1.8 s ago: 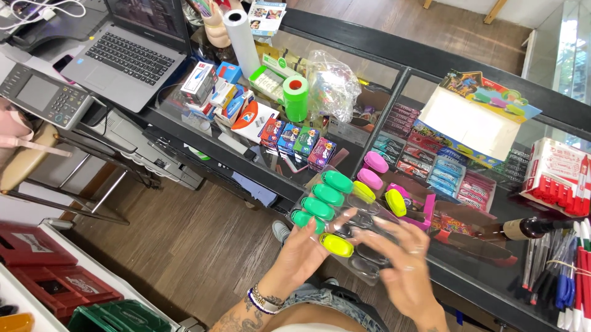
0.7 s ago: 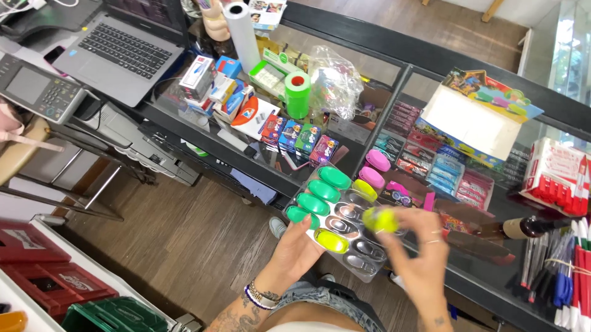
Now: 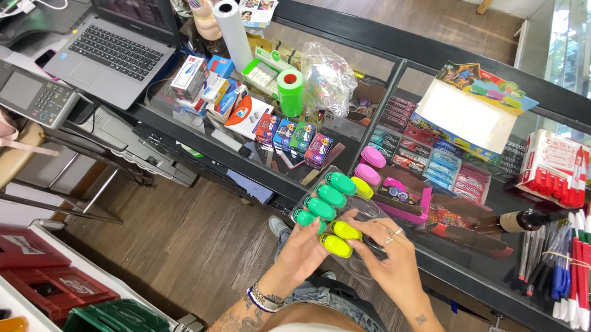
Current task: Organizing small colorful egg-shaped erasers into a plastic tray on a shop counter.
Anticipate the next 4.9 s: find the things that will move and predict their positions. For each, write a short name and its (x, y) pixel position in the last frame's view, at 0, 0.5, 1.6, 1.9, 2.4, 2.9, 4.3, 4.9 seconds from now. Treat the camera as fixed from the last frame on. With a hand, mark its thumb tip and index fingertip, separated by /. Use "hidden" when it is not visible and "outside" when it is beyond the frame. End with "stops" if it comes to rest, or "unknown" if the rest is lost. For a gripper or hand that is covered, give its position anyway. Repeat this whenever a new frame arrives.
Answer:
clear plastic tray with colorful erasers: (349, 224) (363, 240) (452, 223) (460, 228) (450, 221) (450, 220) (446, 226) (447, 225)
yellow egg-shaped eraser: (346, 231) (359, 241) (442, 220) (452, 225) (437, 215) (436, 213) (432, 219) (431, 219)
left hand: (319, 221)/(337, 200) (340, 221)/(352, 206) (103, 77)/(85, 66) (97, 74)/(78, 61) (99, 73)/(80, 60) (99, 74)/(74, 59) stops
right hand: (352, 242)/(351, 224) (388, 242)/(375, 216) (463, 247)/(476, 221) (471, 249)/(484, 227) (455, 239)/(469, 220) (456, 239)/(470, 218) (456, 242)/(467, 219) (456, 244)/(466, 216)

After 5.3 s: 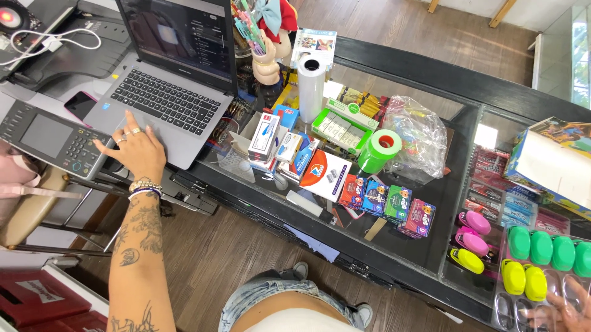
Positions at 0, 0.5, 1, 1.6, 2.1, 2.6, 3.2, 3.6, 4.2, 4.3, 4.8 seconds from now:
clear plastic tray with colorful erasers: (547, 285) (546, 285) (541, 306) (465, 318) (412, 322) outside outside outside outside outside outside
yellow egg-shaped eraser: (536, 283) (533, 284) (534, 314) (460, 328) (407, 327) outside outside outside outside outside outside
yellow egg-shaped eraser: (467, 260) (467, 260) (467, 260) (467, 260) (467, 260) (460, 258) (520, 270) outside outside outside outside
left hand: (147, 127)/(125, 111) (150, 129)/(126, 113) (310, 240)/(321, 217) (413, 248)/(496, 283) (346, 288)/(396, 261) (378, 311)/(427, 281) (398, 322)/(443, 285) (420, 318)/(482, 304) (424, 319)/(492, 312) (422, 320)/(485, 309) (434, 326)/(506, 321)
right hand: (567, 307)/(568, 276) (558, 306)/(566, 280) outside/(559, 297) (497, 322)/(468, 282) (528, 287)/(527, 274) (463, 267)/(464, 254) (518, 286)/(517, 262) outside outside outside outside

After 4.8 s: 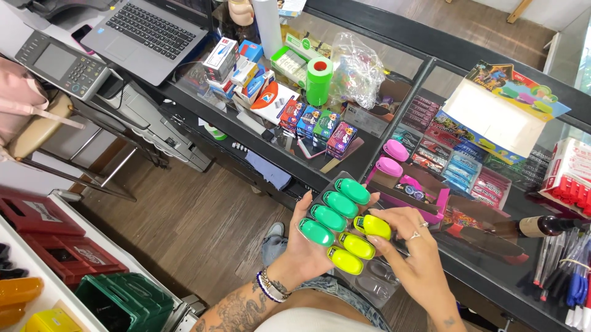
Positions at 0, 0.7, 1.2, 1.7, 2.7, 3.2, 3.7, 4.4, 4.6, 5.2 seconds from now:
clear plastic tray with colorful erasers: (355, 240) (355, 243) (358, 248) (361, 251) stops
yellow egg-shaped eraser: (373, 226) (393, 254) (384, 260) (384, 264) (368, 237) stops
left hand: (311, 191)/(374, 197) (305, 186)/(363, 191) (310, 203)/(360, 201) (316, 209)/(360, 203) (319, 211)/(371, 212) (319, 211)/(369, 213) (319, 212)/(368, 212) (319, 212)/(369, 214) (318, 211)/(370, 215) (317, 211)/(365, 210)
right hand: (376, 238)/(373, 214) (397, 269)/(393, 242) (388, 273)/(384, 250) (388, 277)/(383, 255) (372, 246)/(364, 224) (370, 245)/(362, 227) (367, 246)/(362, 229) (372, 246)/(362, 228) (372, 245)/(363, 225) (373, 249)/(367, 223)

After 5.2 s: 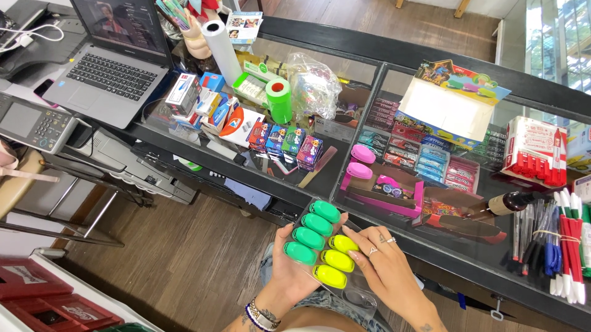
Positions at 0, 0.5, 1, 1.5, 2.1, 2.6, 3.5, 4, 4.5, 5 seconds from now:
clear plastic tray with colorful erasers: (343, 258) (341, 259) (340, 249) (331, 246) (299, 235) (296, 236) (306, 238) (325, 229) (326, 222) (323, 218)
yellow egg-shaped eraser: (338, 260) (339, 261) (338, 256) (325, 250) (291, 240) (290, 240) (300, 241) (318, 230) (321, 223) (316, 218)
yellow egg-shaped eraser: (344, 244) (344, 243) (347, 240) (337, 237) (302, 227) (302, 227) (311, 227) (333, 219) (333, 211) (328, 206)
pink egg-shaped eraser: (359, 171) (359, 171) (359, 171) (359, 171) (359, 171) (359, 171) (358, 177) (366, 242) (344, 258) (329, 259)
left hand: (293, 225)/(340, 216) (292, 224)/(340, 216) (264, 229)/(345, 215) (277, 241)/(329, 215) (229, 219)/(297, 202) (230, 217)/(292, 199) (263, 235)/(306, 209) (289, 219)/(335, 196) (300, 221)/(336, 187) (298, 215)/(323, 184)
right hand: (353, 253)/(343, 228) (357, 254)/(348, 231) (358, 251)/(354, 232) (365, 250)/(370, 220) (415, 243)/(393, 261) (395, 234)/(391, 248) (362, 187)/(358, 166) (360, 254)/(375, 233) (341, 267)/(351, 247) (324, 267)/(327, 245)

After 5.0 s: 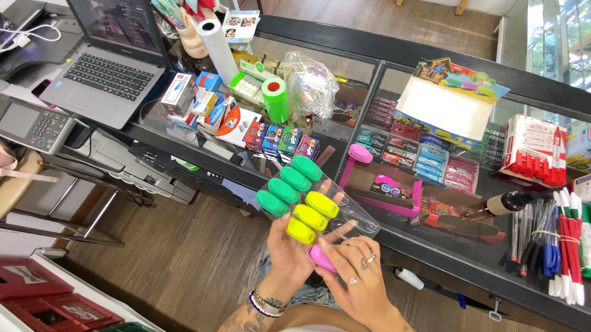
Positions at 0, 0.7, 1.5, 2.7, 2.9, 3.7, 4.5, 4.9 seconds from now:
clear plastic tray with colorful erasers: (317, 217) (315, 215) (296, 220) (319, 201) (318, 202) (326, 209) (324, 210) (324, 214)
yellow egg-shaped eraser: (310, 217) (309, 216) (291, 221) (316, 204) (316, 205) (322, 210) (319, 212) (318, 214)
yellow egg-shaped eraser: (322, 205) (320, 203) (302, 207) (330, 193) (329, 193) (334, 199) (332, 201) (331, 204)
pink egg-shaped eraser: (322, 257) (322, 256) (308, 261) (323, 247) (325, 248) (334, 254) stops
pink egg-shaped eraser: (360, 153) (360, 153) (360, 153) (351, 231) (347, 231) (348, 238) (342, 241) (343, 243)
left hand: (291, 213)/(318, 182) (293, 214)/(316, 182) (274, 224)/(296, 184) (293, 192)/(328, 165) (295, 196)/(325, 167) (299, 194)/(336, 176) (292, 195)/(332, 178) (296, 198)/(334, 181)
right hand: (318, 265)/(322, 243) (319, 263)/(319, 245) (366, 231)/(368, 210) (355, 242)/(357, 221) (349, 244)/(348, 223) (361, 249)/(356, 230) (356, 252)/(350, 236) (351, 257)/(353, 239)

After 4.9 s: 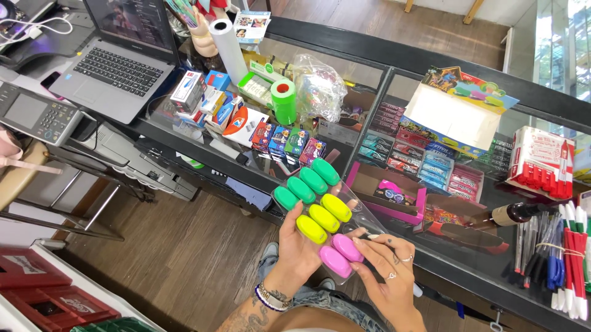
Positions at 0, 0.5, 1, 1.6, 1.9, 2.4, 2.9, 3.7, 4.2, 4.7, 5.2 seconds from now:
clear plastic tray with colorful erasers: (329, 218) (320, 221) (301, 232) (324, 216) (347, 212) (391, 195) (388, 185) (386, 183) stops
yellow egg-shaped eraser: (323, 218) (314, 219) (294, 232) (320, 215) (347, 211) (388, 196) (385, 185) (382, 183) stops
yellow egg-shaped eraser: (336, 207) (326, 209) (307, 220) (330, 203) (356, 198) (394, 182) (390, 171) stops
pink egg-shaped eraser: (334, 261) (326, 262) (308, 274) (337, 257) (368, 252) (417, 229) (413, 211) (407, 210) stops
pink egg-shaped eraser: (347, 247) (338, 249) (319, 261) (348, 243) (377, 237) (424, 215) (419, 198) (414, 197) stops
colorful cardboard display box: (455, 115) (455, 115) (440, 130) (402, 180) (402, 180) (402, 180) (402, 180) (397, 174) stops
left hand: (302, 201)/(339, 185) (291, 205)/(325, 188) (272, 217)/(306, 198) (274, 206)/(325, 182) (281, 198)/(348, 179) (340, 174)/(348, 162) (369, 209)/(352, 147) (357, 203)/(346, 145) (356, 200)/(343, 143) stops
right hand: (354, 262)/(356, 244) (409, 186)/(404, 170) (419, 152)/(414, 144) (398, 235)/(396, 215) (358, 275)/(413, 210) (410, 249)/(453, 185) (407, 232)/(441, 171) (404, 227)/(430, 166) (402, 228)/(433, 160) (404, 228)/(429, 157) (408, 228)/(432, 153)

